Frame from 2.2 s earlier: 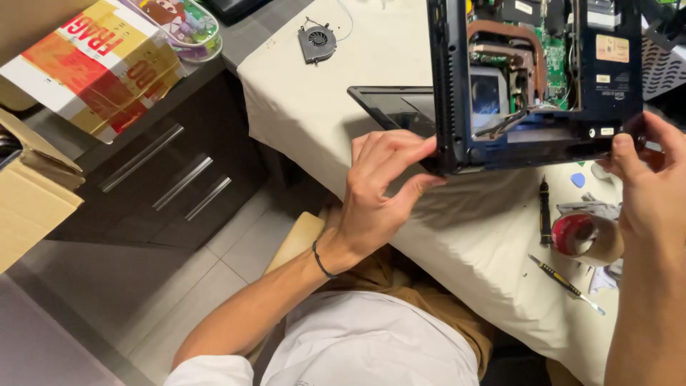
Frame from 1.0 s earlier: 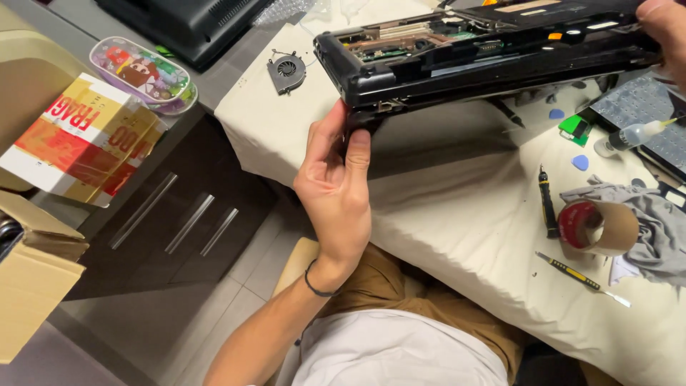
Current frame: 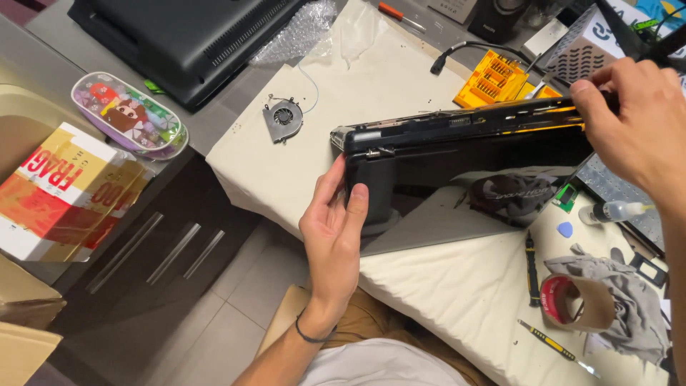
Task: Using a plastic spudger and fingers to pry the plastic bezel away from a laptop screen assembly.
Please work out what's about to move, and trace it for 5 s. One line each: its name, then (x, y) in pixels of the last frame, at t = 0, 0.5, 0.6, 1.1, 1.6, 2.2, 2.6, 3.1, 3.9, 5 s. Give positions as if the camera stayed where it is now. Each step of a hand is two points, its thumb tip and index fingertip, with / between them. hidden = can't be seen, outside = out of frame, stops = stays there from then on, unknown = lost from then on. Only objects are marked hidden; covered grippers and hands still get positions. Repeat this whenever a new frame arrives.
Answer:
black partly disassembled laptop: (456, 166) (458, 171) (461, 171) (455, 166) (439, 168) (433, 175) (434, 178) (434, 176) (443, 173) (457, 158)
left hand: (362, 189)/(342, 157) (357, 173)/(352, 162) (348, 165)/(351, 159) (340, 150)/(346, 160) (364, 169)/(352, 170) (364, 170)/(351, 170) (366, 171)/(352, 170) (367, 172)/(353, 170) (364, 167)/(347, 169) (353, 165)/(330, 151)
right hand: (581, 84)/(596, 92) (592, 87)/(592, 95) (596, 87)/(596, 93) (472, 131)/(460, 121) (465, 141)/(469, 137) (421, 139)/(422, 137) (416, 139)/(422, 135) (453, 138)/(437, 135) (444, 135)/(426, 149) (608, 218)/(615, 222)

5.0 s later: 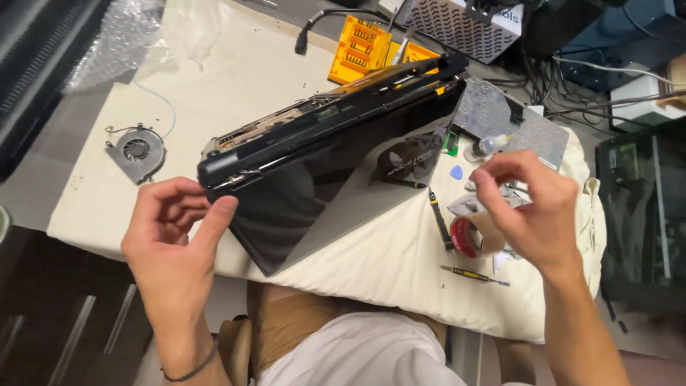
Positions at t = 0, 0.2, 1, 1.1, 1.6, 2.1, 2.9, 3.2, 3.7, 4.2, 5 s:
black partly disassembled laptop: (332, 161) (345, 156) (402, 163) (402, 163) (402, 163) (402, 163) (340, 170) (307, 163) (307, 159) (305, 163) (317, 163)
blue plastic pry pick: (457, 173) (457, 173) (457, 173) (457, 173) (458, 174) (487, 168) (252, 185) (244, 181) (239, 181) (241, 178) (243, 173)
right hand: (479, 171)/(485, 173) (473, 228)/(474, 226) (536, 257)/(537, 259) (529, 237)/(528, 234) (461, 177)/(462, 171) (482, 176)/(483, 173) (268, 181)/(251, 183) (261, 177)/(241, 178) (261, 171)/(233, 173) (248, 196)/(224, 182) (276, 166)/(230, 163)

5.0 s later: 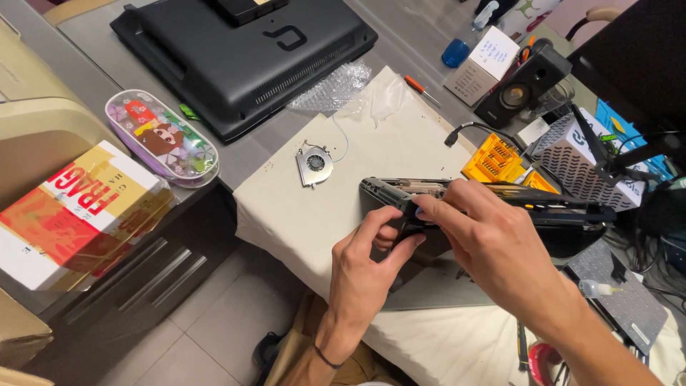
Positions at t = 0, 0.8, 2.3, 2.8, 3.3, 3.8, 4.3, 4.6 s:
black partly disassembled laptop: (488, 231) (494, 235) (496, 243) (503, 246) (498, 240) (501, 237) (497, 238) (491, 237)
blue plastic pry pick: (418, 212) (421, 221) (417, 224) (419, 225) (486, 234) (487, 255) (445, 225) (440, 223)
right hand: (448, 218)/(422, 202) (437, 236)/(427, 214) (425, 225)/(425, 217) (434, 232)/(425, 218) (488, 241)/(493, 229) (481, 262)/(492, 247) (449, 229)/(441, 231) (447, 226)/(436, 228)

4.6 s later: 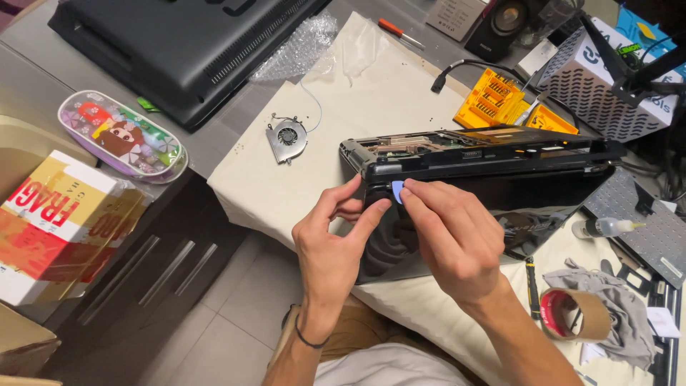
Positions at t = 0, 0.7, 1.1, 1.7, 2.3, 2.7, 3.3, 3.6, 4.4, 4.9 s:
black partly disassembled laptop: (472, 195) (473, 202) (482, 203) (477, 199) (468, 199) (470, 205) (446, 210) (441, 211) (453, 212) (466, 220)
blue plastic pry pick: (398, 191) (500, 182) (619, 199) (602, 222) hidden hidden hidden hidden hidden hidden
left hand: (387, 204)/(359, 179) (391, 212)/(358, 180) (396, 195)/(367, 163) (378, 185)/(353, 164) (388, 190)/(351, 165) (379, 183)/(342, 157) (364, 187)/(329, 160) (357, 195)/(322, 170) (349, 206)/(314, 185) (363, 211)/(331, 191)
right hand: (410, 192)/(400, 195) (503, 178)/(506, 181) (621, 199)/(631, 203) (603, 222)/(611, 224) (552, 219)/(569, 203) (563, 209)/(585, 197) (545, 223)/(568, 210) (538, 230)/(558, 217) (579, 200)/(611, 177) (578, 202)/(611, 181)

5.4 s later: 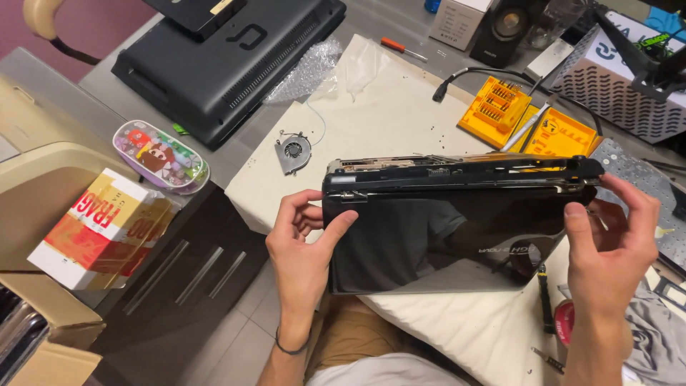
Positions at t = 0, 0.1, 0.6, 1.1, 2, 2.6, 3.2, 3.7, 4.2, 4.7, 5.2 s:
black partly disassembled laptop: (450, 225) (449, 226) (444, 226) (435, 218) (448, 227) stops

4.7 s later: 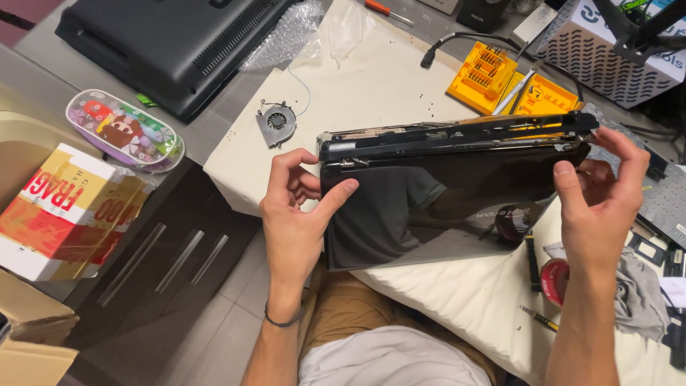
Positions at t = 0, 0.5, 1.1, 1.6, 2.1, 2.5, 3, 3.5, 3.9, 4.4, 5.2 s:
left hand: (352, 183)/(317, 165) (352, 184)/(317, 165) (352, 185)/(316, 166) (352, 184)/(317, 165) (351, 186)/(318, 170) (351, 187)/(317, 170) (352, 186)/(317, 169) (352, 186)/(318, 169) (351, 187)/(316, 170) (350, 193)/(312, 175) (316, 197)/(328, 172)
right hand: (562, 162)/(599, 134) (565, 162)/(599, 135) (564, 162)/(599, 136) (563, 163)/(599, 133) (568, 160)/(598, 129) (563, 163)/(598, 135) (562, 162)/(597, 137) (563, 163)/(598, 136) (571, 163)/(598, 134) (594, 160)/(602, 140) (566, 163)/(579, 144)

